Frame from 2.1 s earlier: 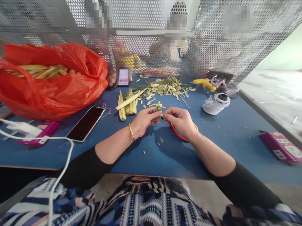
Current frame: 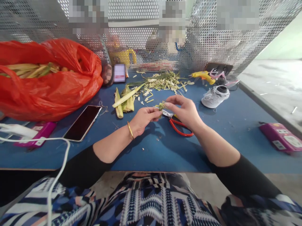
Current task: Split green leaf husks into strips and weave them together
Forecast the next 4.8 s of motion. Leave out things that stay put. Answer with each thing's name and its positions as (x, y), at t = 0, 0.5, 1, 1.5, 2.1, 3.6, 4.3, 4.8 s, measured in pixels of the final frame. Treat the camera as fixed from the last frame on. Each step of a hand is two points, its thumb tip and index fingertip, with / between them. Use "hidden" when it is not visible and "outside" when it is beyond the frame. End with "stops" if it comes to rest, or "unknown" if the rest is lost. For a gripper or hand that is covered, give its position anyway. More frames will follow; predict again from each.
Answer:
red and yellow scissors: (177, 123) (177, 123) (177, 123) (177, 123) (177, 123) (174, 121) (172, 118) (187, 96)
wide tapered green husk: (128, 96) (128, 96) (128, 96) (128, 96) (128, 96) (135, 81) (147, 93) (147, 94)
left hand: (166, 113)/(161, 115) (165, 117)/(160, 121) (168, 114)/(164, 117) (167, 117)/(162, 120) (169, 119)/(163, 122) (130, 91)/(133, 96) (143, 98)/(147, 102) (147, 99)/(147, 102)
right hand: (163, 104)/(166, 105) (159, 111)/(162, 114) (158, 108)/(162, 112) (159, 109)/(162, 113) (161, 109)/(163, 112) (169, 112)/(172, 113) (178, 122)/(172, 116) (195, 81)/(176, 97)

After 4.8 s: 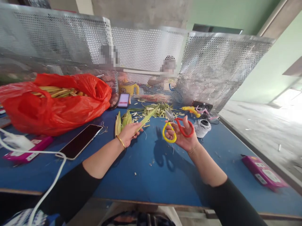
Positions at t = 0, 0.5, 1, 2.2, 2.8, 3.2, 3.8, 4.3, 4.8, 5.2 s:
red and yellow scissors: (176, 125) (178, 127) (181, 126) (176, 139) stops
wide tapered green husk: (145, 120) (149, 121) (153, 124) (155, 128) (160, 126) (159, 125) (152, 128) (151, 129) (153, 132) (170, 128)
narrow pale green husk: hidden hidden hidden hidden (149, 129) (137, 124) (131, 125) stops
left hand: (144, 124)/(144, 126) (145, 126)/(144, 128) (148, 129)/(147, 131) (157, 136)/(153, 136) (150, 130)/(146, 131) (138, 125)/(137, 120) (159, 133)/(151, 135) (154, 133)/(151, 132) (153, 134)/(152, 124) (164, 132)/(163, 133)
right hand: (181, 115)/(168, 125) (184, 114)/(167, 124) (184, 114)/(173, 121) (149, 140)/(157, 144) (161, 132)/(162, 135) (161, 133)/(162, 135) (156, 136)/(159, 140) (156, 136)/(155, 130) (156, 140)/(153, 143) (172, 125)/(176, 127)

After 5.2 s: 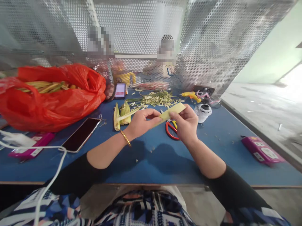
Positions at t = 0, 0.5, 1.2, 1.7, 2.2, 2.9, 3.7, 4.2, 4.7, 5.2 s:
red and yellow scissors: (172, 127) (172, 127) (172, 127) (172, 127) (172, 127) (172, 127) (170, 123) (168, 122) (166, 125) (166, 126)
wide tapered green husk: (168, 114) (152, 145) (144, 144) (147, 144) (150, 143) (149, 140) (139, 124) (132, 118) (135, 123) (135, 123)
left hand: (163, 120)/(161, 120) (159, 123)/(163, 126) (155, 120)/(160, 128) (163, 126)/(159, 126) (159, 124)/(157, 126) (164, 133)/(160, 133) (149, 118)/(149, 117) (141, 110)/(141, 109) (146, 115)/(146, 115) (147, 117)/(146, 117)
right hand: (170, 112)/(175, 113) (159, 122)/(161, 122) (156, 123)/(158, 126) (157, 120)/(160, 124) (156, 122)/(159, 125) (159, 119)/(160, 124) (175, 127)/(173, 122) (162, 123)/(163, 119) (158, 126)/(160, 125) (161, 125)/(160, 126)

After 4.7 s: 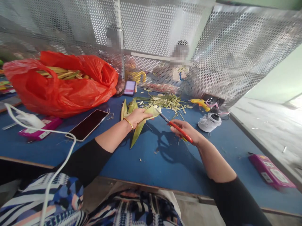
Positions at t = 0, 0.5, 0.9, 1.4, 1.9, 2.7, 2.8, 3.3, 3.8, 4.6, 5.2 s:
red and yellow scissors: (177, 129) (178, 130) (177, 129) (178, 130) (176, 130) (170, 122) (176, 126) (177, 122) (175, 127) (174, 129) (178, 132)
wide tapered green husk: (142, 122) (142, 122) (143, 123) (143, 123) (140, 114) (141, 115) (142, 117) (144, 124) (146, 124) (147, 123) (143, 123)
left hand: (154, 116)/(154, 116) (155, 118)/(154, 118) (158, 120)/(155, 119) (157, 119)/(155, 119) (146, 105)/(147, 104) (144, 104)/(148, 102) (145, 107)/(148, 105) (149, 112)/(151, 111) (151, 114)/(151, 112) (153, 114)/(152, 112) (148, 112)/(147, 111)
right hand: (167, 128)/(167, 128) (172, 128)/(167, 129) (169, 125)/(170, 131) (166, 127)/(166, 130) (169, 130)/(169, 127) (169, 124)/(167, 120) (172, 125)/(169, 122) (177, 123)/(176, 118) (174, 127)/(173, 122) (173, 129)/(172, 124) (177, 133)/(173, 128)

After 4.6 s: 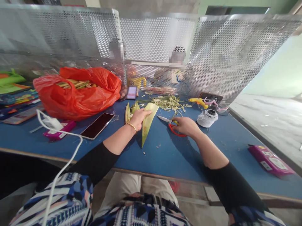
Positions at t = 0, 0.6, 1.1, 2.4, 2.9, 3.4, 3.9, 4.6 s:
red and yellow scissors: (173, 126) (177, 127) (176, 119) (179, 117) stops
wide tapered green husk: (148, 121) (144, 121) (151, 122) (156, 136) (156, 139) stops
left hand: (153, 112)/(152, 111) (149, 111)/(147, 110) (156, 113)/(155, 113) (163, 121)/(161, 120) (162, 120)/(161, 122) (160, 121)/(159, 123) (160, 120)/(159, 122) (161, 117)/(157, 122)
right hand: (172, 126)/(172, 122) (177, 129)/(173, 125) (175, 119)/(174, 118) (161, 117)/(164, 120) stops

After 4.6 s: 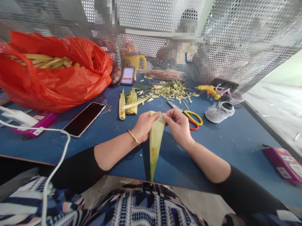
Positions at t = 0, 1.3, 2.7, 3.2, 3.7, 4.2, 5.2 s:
wide tapered green husk: (155, 140) (153, 135) (153, 134) (156, 136) (161, 142) (159, 143) (156, 141)
thin green husk strip: hidden (162, 123) (175, 144) stops
left hand: (164, 112)/(158, 119) (160, 105)/(153, 113) (164, 106)/(161, 115) (167, 116)/(162, 116) (165, 117)/(164, 119) (166, 117)/(164, 120) (162, 112)/(159, 119)
right hand: (163, 115)/(167, 119) (155, 121)/(158, 121) (165, 114)/(164, 116) (163, 116)/(170, 116) (161, 118)/(166, 119) stops

